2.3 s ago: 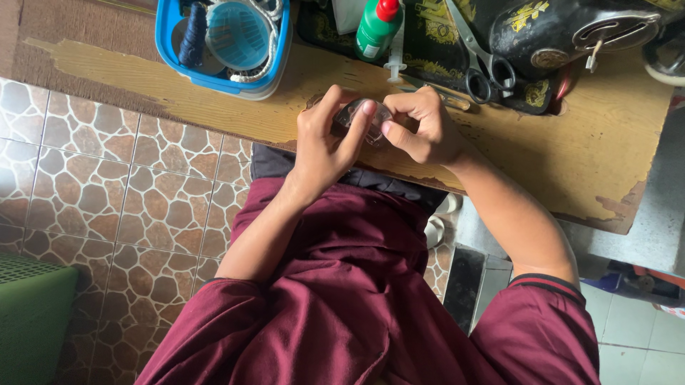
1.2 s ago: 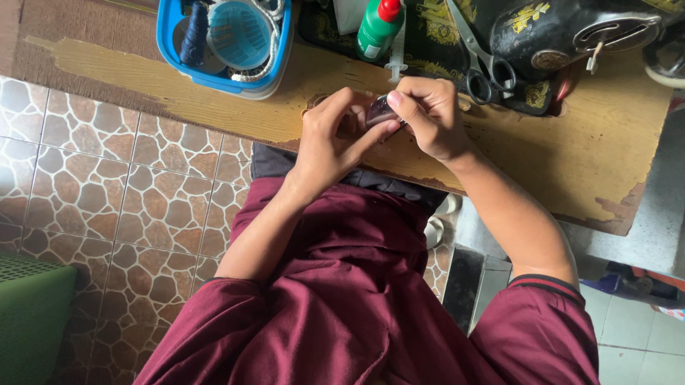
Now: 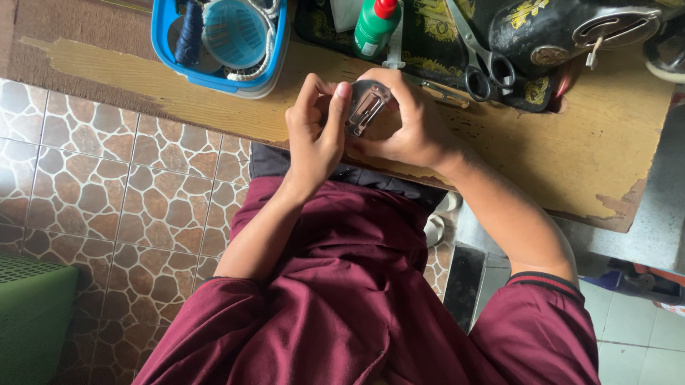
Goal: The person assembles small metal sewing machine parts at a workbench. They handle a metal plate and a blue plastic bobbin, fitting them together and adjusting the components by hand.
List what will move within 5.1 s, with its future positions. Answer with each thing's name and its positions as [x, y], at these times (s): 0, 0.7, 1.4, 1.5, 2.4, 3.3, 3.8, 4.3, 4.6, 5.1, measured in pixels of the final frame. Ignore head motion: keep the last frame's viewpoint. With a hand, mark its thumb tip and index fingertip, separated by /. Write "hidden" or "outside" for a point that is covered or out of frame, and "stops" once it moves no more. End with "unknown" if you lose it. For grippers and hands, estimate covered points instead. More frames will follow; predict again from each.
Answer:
left hand: [344, 87]/[338, 102] [352, 88]/[346, 92] [367, 102]/[347, 108] [365, 98]/[345, 108] [368, 103]/[345, 104] [371, 106]/[354, 107] [337, 84]/[354, 100] [346, 85]/[354, 106] [365, 100]/[352, 85] [368, 104]/[347, 99]
right hand: [350, 144]/[363, 80] [355, 135]/[374, 70] [355, 135]/[374, 82] [354, 138]/[373, 82] [359, 131]/[379, 73] [356, 136]/[378, 77] [357, 136]/[384, 79] [358, 127]/[391, 68] [354, 132]/[371, 81] [356, 131]/[367, 82]

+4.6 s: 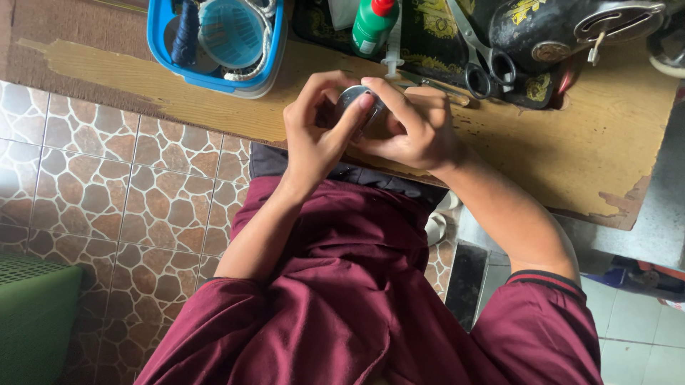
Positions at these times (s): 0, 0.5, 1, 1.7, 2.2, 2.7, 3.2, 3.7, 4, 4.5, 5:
semicircular metal needle plate: [359, 108] [361, 107] [377, 83] [366, 85] [368, 78] [368, 81] [377, 81] [368, 92] [363, 101] [363, 102] [378, 92]
left hand: [365, 98]/[352, 83] [368, 102]/[346, 97] [376, 106]/[358, 83] [356, 90]/[350, 80] [353, 85]/[359, 70] [365, 99]/[340, 54] [357, 92]/[355, 87] [350, 85]/[352, 88] [342, 77]/[344, 93] [355, 84]/[354, 86] [386, 114]/[356, 69]
right hand: [354, 130]/[370, 79] [356, 129]/[366, 80] [367, 109]/[390, 49] [378, 86]/[387, 76] [385, 80]/[384, 67] [385, 92]/[386, 87] [367, 107]/[387, 59] [394, 79]/[388, 86] [381, 89]/[385, 96] [371, 106]/[377, 119] [397, 81]/[392, 104]

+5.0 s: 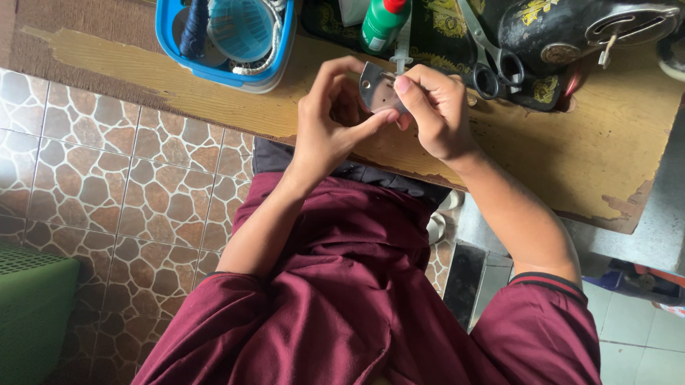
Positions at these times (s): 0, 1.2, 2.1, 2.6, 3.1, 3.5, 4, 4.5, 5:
semicircular metal needle plate: [383, 91] [382, 113] [377, 106] [396, 92] [394, 97] [384, 101] [361, 112] [372, 112] [370, 111]
left hand: [391, 113]/[362, 66] [371, 95]/[366, 84] [364, 83]/[351, 110] [394, 122]/[379, 99] [375, 98]/[371, 104] [378, 99]/[366, 104] [366, 93]/[356, 110] [368, 94]/[355, 112] [386, 111]/[364, 114]
right hand: [403, 80]/[397, 103] [397, 85]/[398, 116] [399, 85]/[396, 111] [425, 66]/[421, 101] [420, 72]/[422, 110] [403, 86]/[396, 108] [375, 119]/[395, 135] [372, 126]/[379, 128] [397, 93]/[385, 128]

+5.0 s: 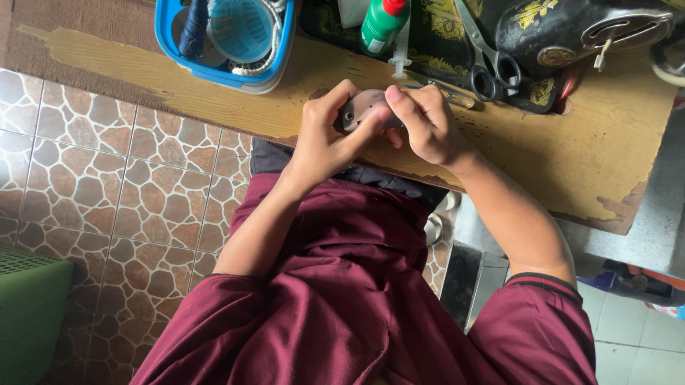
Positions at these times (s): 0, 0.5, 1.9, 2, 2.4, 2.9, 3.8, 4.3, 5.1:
semicircular metal needle plate: [368, 111] [370, 104] [381, 95] [378, 98] [379, 117] [388, 106] [381, 104] [387, 106] [373, 82]
left hand: [384, 111]/[362, 114] [378, 105]/[371, 100] [366, 92]/[351, 113] [375, 96]/[348, 110] [361, 88]/[351, 118] [367, 91]/[358, 110] [369, 93]/[359, 99] [385, 111]/[362, 116] [362, 86]/[358, 82]
right hand: [395, 93]/[383, 128] [390, 92]/[377, 121] [402, 90]/[396, 125] [395, 100]/[395, 133] [378, 138]/[389, 142] [407, 97]/[396, 128] [380, 111]/[384, 125] [408, 82]/[407, 126] [394, 85]/[384, 73]

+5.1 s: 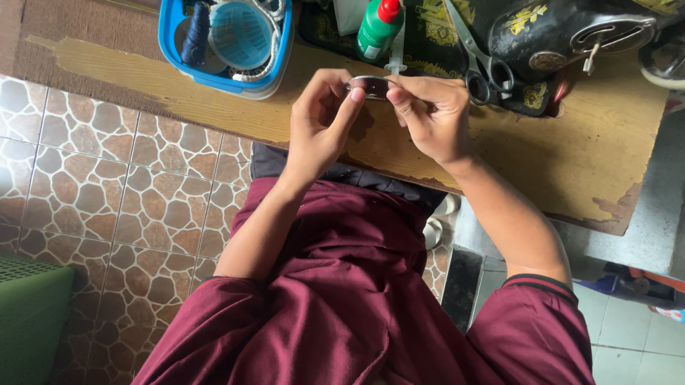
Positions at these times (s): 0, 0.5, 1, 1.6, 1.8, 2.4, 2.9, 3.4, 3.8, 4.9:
semicircular metal needle plate: [370, 88] [378, 100] [370, 85] [384, 85] [388, 91] [381, 92] [381, 93] [381, 105] [385, 99] [385, 124]
left hand: [360, 92]/[356, 88] [357, 97]/[348, 100] [362, 95]/[345, 58] [367, 103]/[361, 110] [373, 108]/[363, 114] [360, 104]/[352, 111] [360, 105]/[357, 104] [372, 110]/[367, 105] [374, 116]/[373, 104] [367, 126]/[356, 123]
right hand: [390, 91]/[381, 79] [393, 98]/[386, 92] [388, 95]/[386, 79] [404, 77]/[405, 86] [409, 76]/[413, 91] [406, 89]/[408, 92] [406, 89]/[411, 95] [402, 97]/[406, 101] [388, 110]/[391, 105] [399, 109]/[402, 122]

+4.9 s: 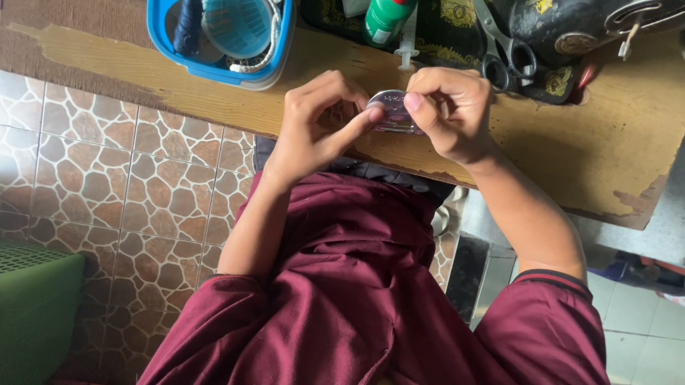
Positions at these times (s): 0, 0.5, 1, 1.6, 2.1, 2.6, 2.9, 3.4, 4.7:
semicircular metal needle plate: [395, 111] [380, 109] [371, 100] [377, 101] [373, 103] [377, 101] [384, 94] [379, 99] [372, 78]
left hand: [376, 113]/[364, 111] [364, 97]/[347, 105] [358, 88]/[349, 78] [379, 122]/[363, 63] [361, 91]/[361, 66] [366, 99]/[352, 90] [353, 83]/[349, 97] [359, 96]/[345, 104] [368, 100]/[361, 43]
right hand: [411, 95]/[413, 108] [386, 129]/[400, 119] [384, 124]/[392, 123] [399, 95]/[404, 125] [382, 124]/[393, 130] [393, 108]/[413, 129] [406, 95]/[419, 122] [399, 103]/[419, 121] [378, 104]/[384, 49]

